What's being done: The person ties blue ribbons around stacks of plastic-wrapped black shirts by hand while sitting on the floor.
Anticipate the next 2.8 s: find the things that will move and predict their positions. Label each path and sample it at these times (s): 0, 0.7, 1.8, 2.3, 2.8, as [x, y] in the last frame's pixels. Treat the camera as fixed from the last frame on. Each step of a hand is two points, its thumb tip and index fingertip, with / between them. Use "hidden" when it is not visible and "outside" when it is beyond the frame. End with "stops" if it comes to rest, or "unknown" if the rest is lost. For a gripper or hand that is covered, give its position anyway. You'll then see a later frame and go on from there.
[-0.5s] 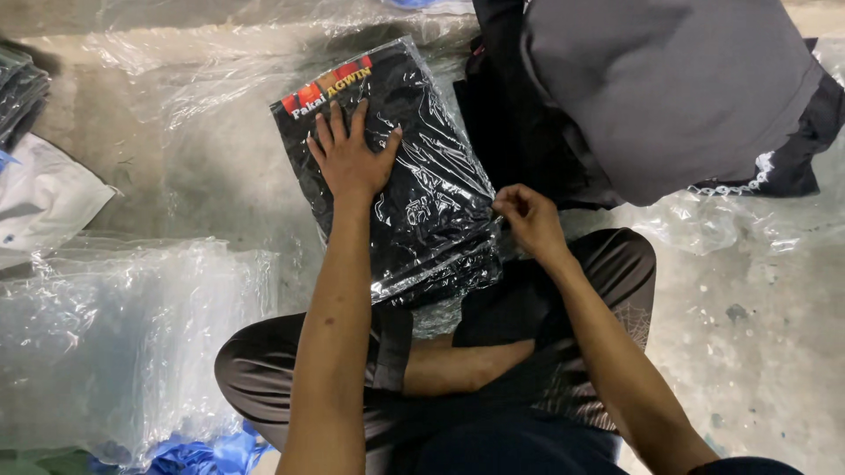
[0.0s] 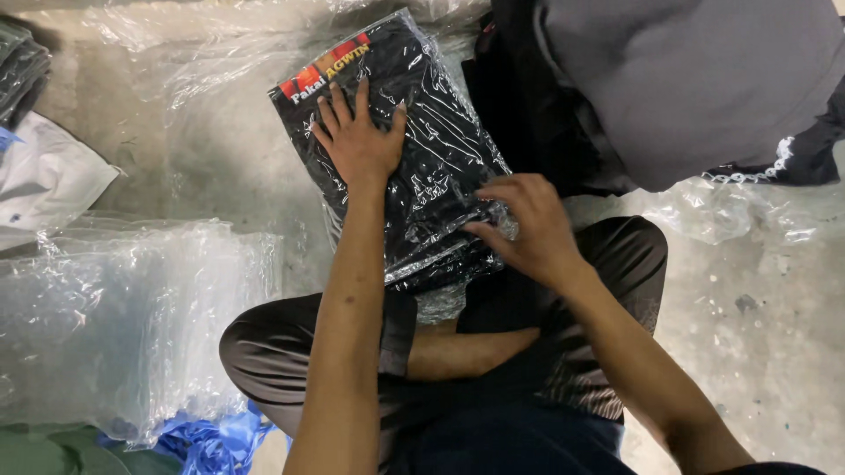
folded black shirt with red label: [393, 142] [393, 142] [403, 145] [483, 238] [701, 151]
left hand: [402, 111]/[364, 86] [400, 112]/[359, 88] [406, 115]/[362, 91] [408, 117]/[366, 90] [426, 181]/[379, 128]
right hand: [470, 232]/[486, 197] [439, 226]/[449, 201] [440, 209]/[443, 223] [551, 315]/[538, 288] outside

